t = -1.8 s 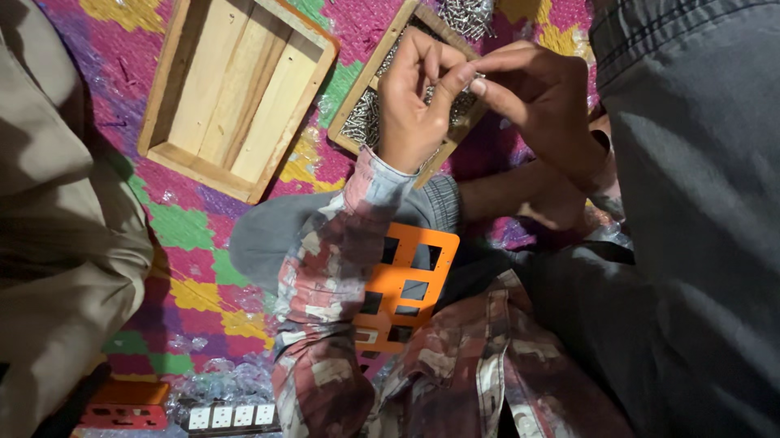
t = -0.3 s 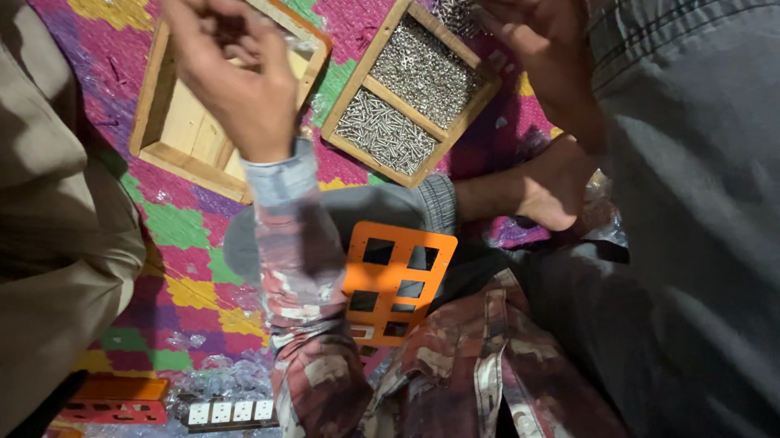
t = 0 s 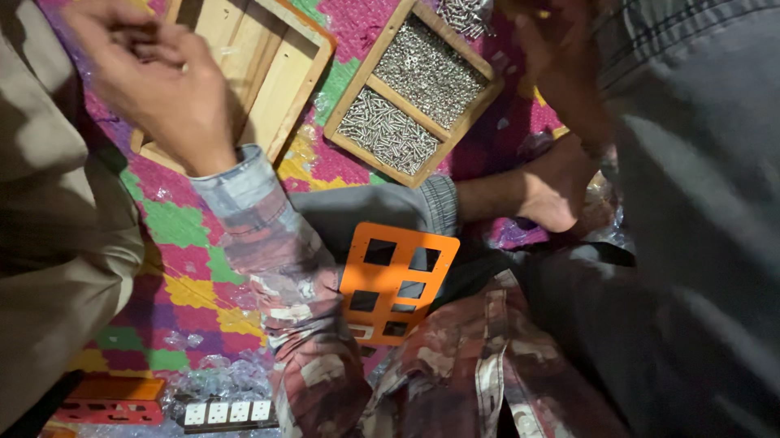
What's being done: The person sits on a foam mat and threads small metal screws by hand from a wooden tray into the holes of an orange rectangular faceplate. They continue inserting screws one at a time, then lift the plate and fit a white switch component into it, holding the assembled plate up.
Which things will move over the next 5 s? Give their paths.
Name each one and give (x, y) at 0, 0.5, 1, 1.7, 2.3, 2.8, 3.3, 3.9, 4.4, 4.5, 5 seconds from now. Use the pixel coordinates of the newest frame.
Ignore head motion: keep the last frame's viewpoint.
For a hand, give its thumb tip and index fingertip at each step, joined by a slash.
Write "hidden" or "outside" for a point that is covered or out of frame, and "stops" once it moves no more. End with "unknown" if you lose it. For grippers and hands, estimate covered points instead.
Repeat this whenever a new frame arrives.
small clear plastic screw packet: hidden hidden hidden (488, 57) (491, 66) (480, 85) (464, 81) (437, 71) (447, 68) (460, 73) (461, 70)
yellow-handled screwdriver: hidden hidden hidden hidden hidden hidden hidden outside (617, 40) (599, 46) (527, 72)
left hand: (158, 23)/(132, 16) (15, 141)/outside (96, 66)/(63, 79) (473, 50)/(472, 46) (485, 54)/(468, 57) (469, 80)/(456, 78) (453, 68)/(453, 60) (438, 52)/(435, 52) (436, 50)/(435, 45) (450, 60)/(445, 58) (447, 54)/(447, 42)
right hand: (513, 2)/outside (494, 31)/(492, 14) (494, 29)/(494, 12) (504, 54)/(490, 46) (494, 79)/(501, 64) (497, 90)/(498, 72) outside outside unknown

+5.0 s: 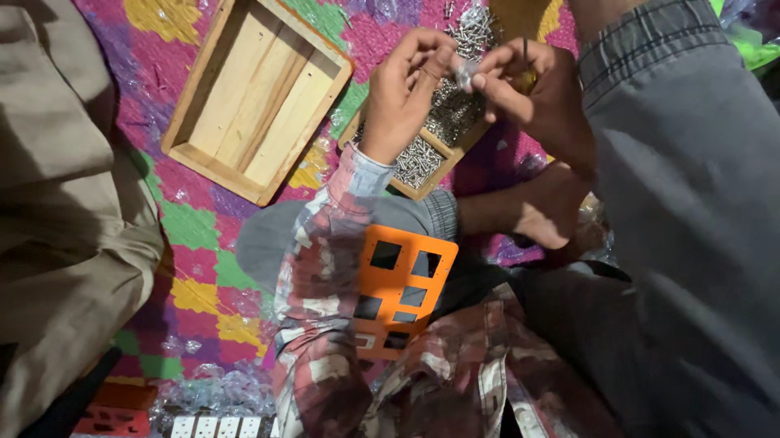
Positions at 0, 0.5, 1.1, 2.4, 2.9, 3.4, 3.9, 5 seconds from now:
small clear plastic screw packet: (464, 74) (460, 65) (463, 70) (438, 61) (450, 68) (458, 78) (446, 83) (385, 50)
yellow-handled screwdriver: (525, 78) hidden hidden hidden hidden (504, 82) (502, 92) hidden
left hand: (452, 58)/(452, 49) (450, 61)/(454, 56) (451, 67)/(453, 60) (421, 62)/(424, 54) (450, 76)/(445, 63) (451, 74)/(454, 65) (436, 75)/(440, 69) (377, 32)/(386, 26)
right hand: (481, 80)/(482, 79) (494, 66)/(479, 66) (473, 80)/(469, 71) (478, 52)/(469, 40) (465, 67)/(468, 64) (467, 69)/(467, 71) (464, 94)/(466, 102) (484, 131)/(475, 132)

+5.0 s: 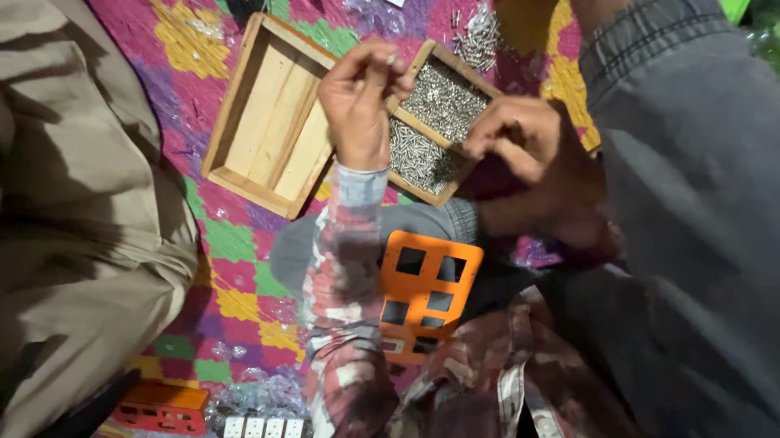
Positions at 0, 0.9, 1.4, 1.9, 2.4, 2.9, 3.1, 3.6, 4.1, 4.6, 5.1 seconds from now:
small clear plastic screw packet: (395, 62) (471, 84) (474, 94) (478, 92) (487, 65) (491, 64) (471, 56) hidden hidden hidden hidden
small clear plastic screw packet: hidden hidden hidden hidden hidden hidden hidden hidden hidden (481, 63) (473, 79)
yellow-handled screwdriver: hidden (538, 73) (536, 79) (537, 86) (524, 101) (529, 89) hidden hidden hidden (536, 79) (528, 86)
left hand: (385, 46)/(394, 39) (463, 88)/(464, 90) (463, 90)/(465, 87) (462, 95)/(463, 88) (481, 73)/(478, 68) (483, 67)/(478, 63) (461, 61)/(456, 60) (343, 31)/(334, 42) (171, 73)/(143, 60) (488, 73)/(480, 49) (465, 72)/(460, 77)
right hand: (501, 132)/(492, 133) (487, 86)/(481, 77) (485, 97)/(486, 86) (484, 102)/(491, 90) (490, 63)/(486, 61) (503, 47)/(485, 50) (492, 39)/(484, 33) unknown

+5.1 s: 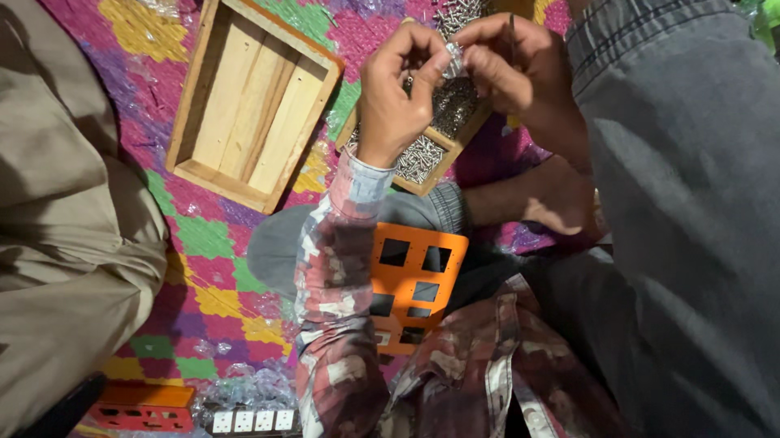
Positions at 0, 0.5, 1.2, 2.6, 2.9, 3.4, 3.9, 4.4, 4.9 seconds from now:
small clear plastic screw packet: (453, 60) (460, 46) (461, 58) (471, 79) (447, 58) (457, 63) (472, 134) (467, 76) (455, 76)
left hand: (445, 52)/(440, 57) (460, 49)/(455, 45) (434, 50)/(443, 45) (462, 73)/(464, 68) (427, 54)/(437, 53) (455, 63)/(454, 60) (461, 113)/(467, 111) (448, 75)/(457, 70) (450, 73)/(447, 74)
right hand: (474, 57)/(467, 49) (472, 49)/(478, 43) (469, 69)/(461, 46) (480, 21)/(488, 12) (482, 56)/(471, 33) (466, 69)/(473, 57) (485, 25)/(487, 17) (490, 63)/(487, 53) (467, 87)/(466, 74)

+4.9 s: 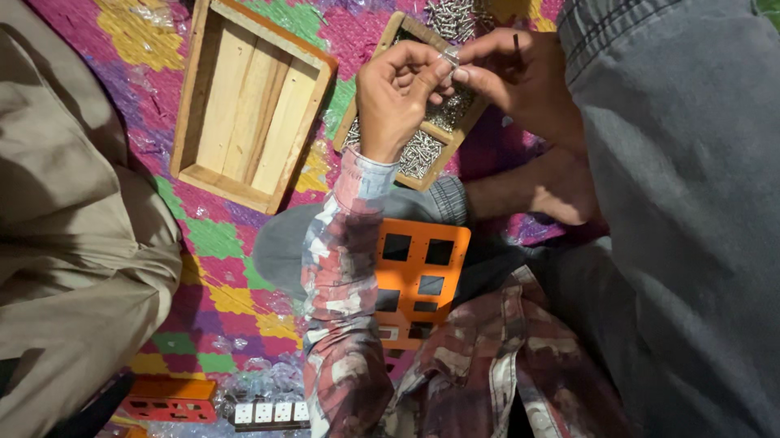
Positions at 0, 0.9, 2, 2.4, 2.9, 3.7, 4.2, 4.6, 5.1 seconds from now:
small clear plastic screw packet: (451, 63) (451, 51) (460, 52) (458, 64) (457, 49) (463, 46) (475, 36) (456, 48) (462, 52)
yellow-handled screwdriver: (517, 51) (513, 50) (517, 50) hidden hidden hidden hidden hidden (526, 27)
left hand: (445, 61)/(442, 62) (445, 51)/(445, 53) (446, 51)/(442, 54) (446, 61)/(442, 58) (451, 49)/(456, 48) (457, 51)/(454, 34) (475, 30)/(468, 14) (453, 27)/(446, 17) (459, 64)/(456, 54)
right hand: (464, 75)/(462, 61) (458, 69)/(459, 50) (460, 66)/(467, 46) (454, 78)/(461, 51) (466, 60)/(475, 38) (469, 55)/(482, 45) (487, 42)/(500, 33) (460, 54)/(468, 49) (461, 50)/(461, 31)

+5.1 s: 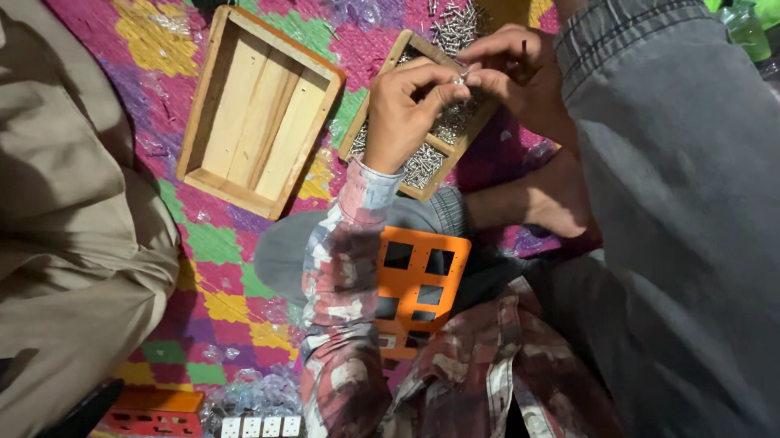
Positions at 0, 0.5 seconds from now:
yellow-handled screwdriver: (524, 56) (515, 104)
right hand: (463, 75)/(464, 58) (476, 55)/(475, 56)

